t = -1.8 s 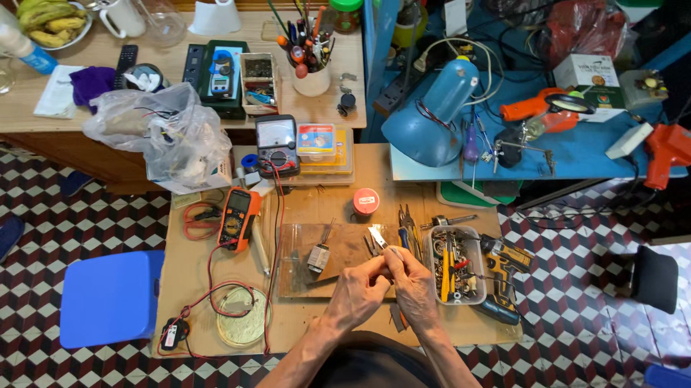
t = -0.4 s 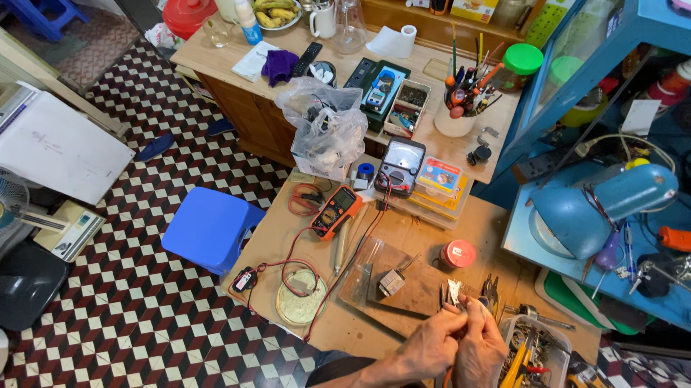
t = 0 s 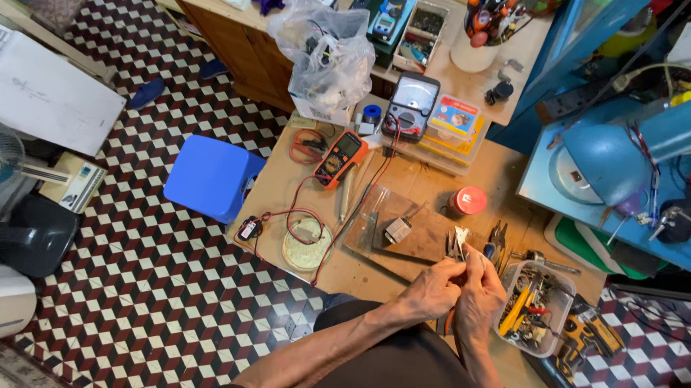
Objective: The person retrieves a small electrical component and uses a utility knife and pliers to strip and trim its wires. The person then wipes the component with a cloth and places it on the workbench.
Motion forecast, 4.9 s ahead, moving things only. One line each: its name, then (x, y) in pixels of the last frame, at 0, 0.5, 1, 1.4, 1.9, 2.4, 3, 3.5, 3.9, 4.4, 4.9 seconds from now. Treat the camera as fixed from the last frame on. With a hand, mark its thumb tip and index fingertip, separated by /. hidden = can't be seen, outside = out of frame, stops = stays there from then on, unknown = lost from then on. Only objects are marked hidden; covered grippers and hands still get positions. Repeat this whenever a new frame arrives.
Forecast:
cardboard box topped with a clear plastic bag: (324, 65) (324, 65) (324, 65) (324, 65) (324, 65) (324, 65) (324, 65) (324, 65) (324, 65) (324, 65) (320, 51)
left hand: (460, 289)/(472, 276) (436, 270)/(455, 252) (447, 247)/(446, 259) (431, 256)/(440, 236) (410, 225)/(415, 218) (295, 169)/(295, 175) (297, 179)/(297, 176) (303, 169)/(302, 173) (290, 171)/(290, 172) (283, 136)/(284, 135) (280, 171)/(285, 173)
right hand: (474, 257)/(464, 250) (493, 253)/(477, 248) (484, 256)/(465, 250) (442, 251)/(430, 246) (444, 220)/(411, 235) (462, 274)/(440, 288) (458, 288)/(435, 298) (441, 274)/(424, 286) (412, 258)/(408, 269) (322, 127)/(336, 101) (302, 83)/(307, 45)

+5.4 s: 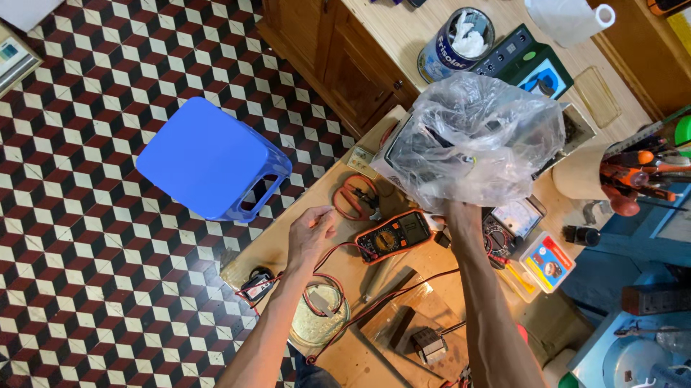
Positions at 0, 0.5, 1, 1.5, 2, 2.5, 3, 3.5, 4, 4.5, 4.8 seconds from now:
green utility knife: outside outside outside outside outside outside (491, 384) outside outside outside outside
red-handled needle-nose pliers: (463, 376) (463, 376) (463, 376) (463, 376) (463, 376) (463, 376) (463, 376) (463, 376) (469, 379) outside outside
cardboard box topped with a clear plastic bag: (473, 145) (474, 142) (555, 157) (472, 139) (413, 159) stops
left hand: (331, 213)/(332, 210) (361, 193)/(360, 192) (396, 149)/(396, 146) (365, 161)/(361, 152) (398, 198)/(387, 182) (468, 372)/(454, 381) outside outside outside outside outside
right hand: (456, 193)/(452, 192) (458, 192)/(462, 187) (538, 204)/(526, 196) (451, 188)/(452, 179) (429, 263)/(436, 245) outside outside outside outside/(464, 383) outside outside

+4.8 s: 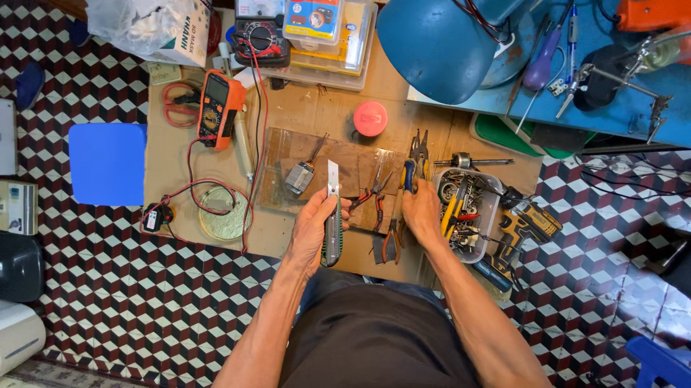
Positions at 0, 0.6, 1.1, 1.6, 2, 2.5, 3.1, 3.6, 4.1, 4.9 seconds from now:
green utility knife: (333, 217) (316, 218) (338, 214) (339, 210) (334, 229) (350, 211) (353, 201) (338, 215) (329, 233) (317, 216)
red-handled needle-nose pliers: (374, 193) (374, 193) (374, 193) (374, 193) (374, 193) (374, 193) (374, 193) (374, 193) (374, 193) (403, 192)
blue-handled pliers: (410, 172) (409, 181) (409, 207) (465, 194) (415, 231) (406, 248) (392, 224) (374, 225) (417, 179) (417, 179)
left hand: (332, 198)/(340, 187) (313, 200)/(322, 189) (339, 198)/(347, 192) (347, 199)/(351, 192) (341, 219)/(342, 209) (353, 206)/(360, 191) (361, 210)/(363, 192) (345, 213)/(345, 201) (331, 217)/(338, 208) (320, 199)/(330, 191)
right hand: (408, 192)/(414, 183) (411, 148)/(421, 149) (418, 146)/(422, 149) (488, 174)/(478, 157) (399, 227)/(402, 227) (394, 242)/(381, 238) (384, 245)/(388, 212) (379, 245)/(365, 206) (405, 197)/(409, 195) (391, 205)/(390, 204)

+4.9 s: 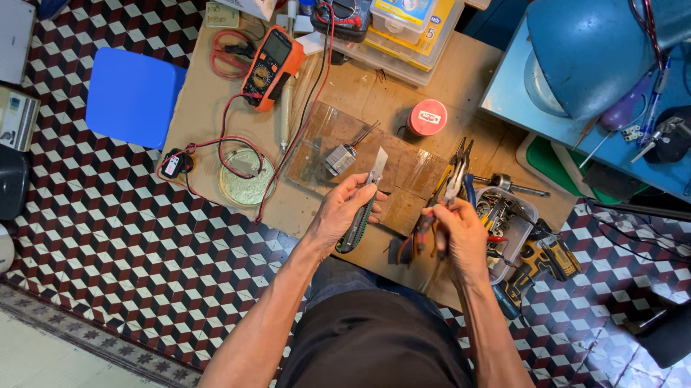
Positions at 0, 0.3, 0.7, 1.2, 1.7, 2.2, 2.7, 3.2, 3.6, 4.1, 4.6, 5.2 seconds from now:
green utility knife: (363, 205) (369, 207) (369, 198) (384, 201) (415, 223) (426, 233) (440, 247) (423, 251) (407, 281) stops
red-handled needle-nose pliers: (448, 200) (411, 216) (407, 219) (417, 217) (436, 230) (446, 241) (461, 252) (436, 255) (419, 285) stops
left hand: (372, 187)/(379, 182) (378, 194)/(383, 186) (382, 200)/(379, 187) (392, 209)/(390, 188) (418, 237)/(422, 208) (429, 249)/(432, 218) (441, 267)/(445, 236) (436, 271)/(425, 236) (428, 297)/(403, 287) stops
right hand: (434, 211)/(431, 209) (407, 230)/(406, 231) (404, 236)/(412, 204) (412, 234)/(419, 198) (433, 238)/(436, 209) (443, 244)/(446, 220) (452, 246)/(455, 228) (420, 260)/(430, 248) (415, 295)/(415, 274) (415, 293)/(417, 276) stops

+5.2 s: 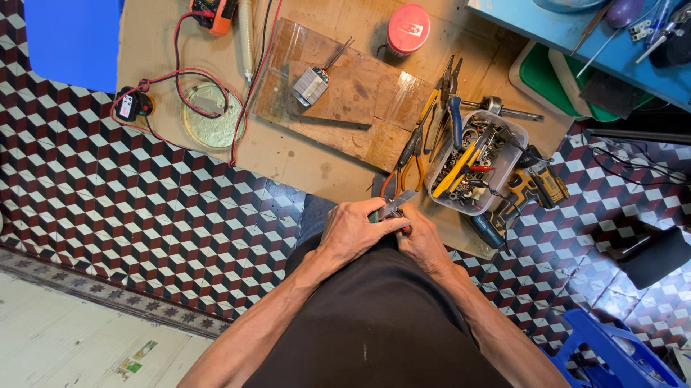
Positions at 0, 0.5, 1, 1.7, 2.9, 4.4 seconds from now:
green utility knife: (385, 210) (384, 210) (374, 170) (389, 173) (399, 184) (412, 152)
red-handled needle-nose pliers: (403, 220) (400, 220) (407, 171) (398, 128) stops
left hand: (404, 224)/(384, 220) (402, 221)/(384, 219) (379, 180)/(380, 160) (396, 159)/(405, 139) (409, 165)/(416, 146) (401, 189)/(400, 202)
right hand: (399, 227)/(397, 211) (397, 225)/(394, 210) (418, 191)/(421, 184) (431, 110)/(416, 120) (431, 119)/(422, 131) (440, 127)/(412, 136)

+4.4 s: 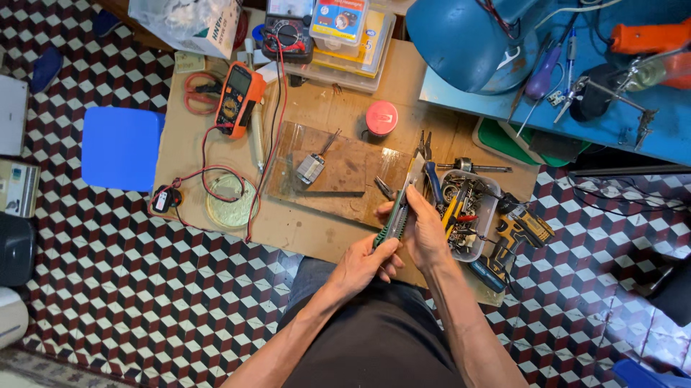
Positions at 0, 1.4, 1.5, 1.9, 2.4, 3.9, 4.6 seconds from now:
green utility knife: (398, 210) (372, 208) (375, 206) (374, 203) (378, 202) (367, 239) (357, 277)
small metal electrical component with wires: (311, 168) (311, 168) (311, 168) (311, 168) (311, 168) (308, 164) (331, 147)
left hand: (394, 243)/(397, 254) (359, 149)/(378, 161) (363, 148)/(381, 159) (382, 157)/(386, 161) (372, 140)/(380, 152) (306, 164)/(315, 170) (336, 142)/(339, 163)
right hand: (417, 188)/(396, 197) (386, 191)/(367, 198) (388, 189)/(369, 196) (386, 183)/(371, 193) (388, 184)/(372, 192) (371, 218)/(359, 230) (376, 258)/(355, 254)

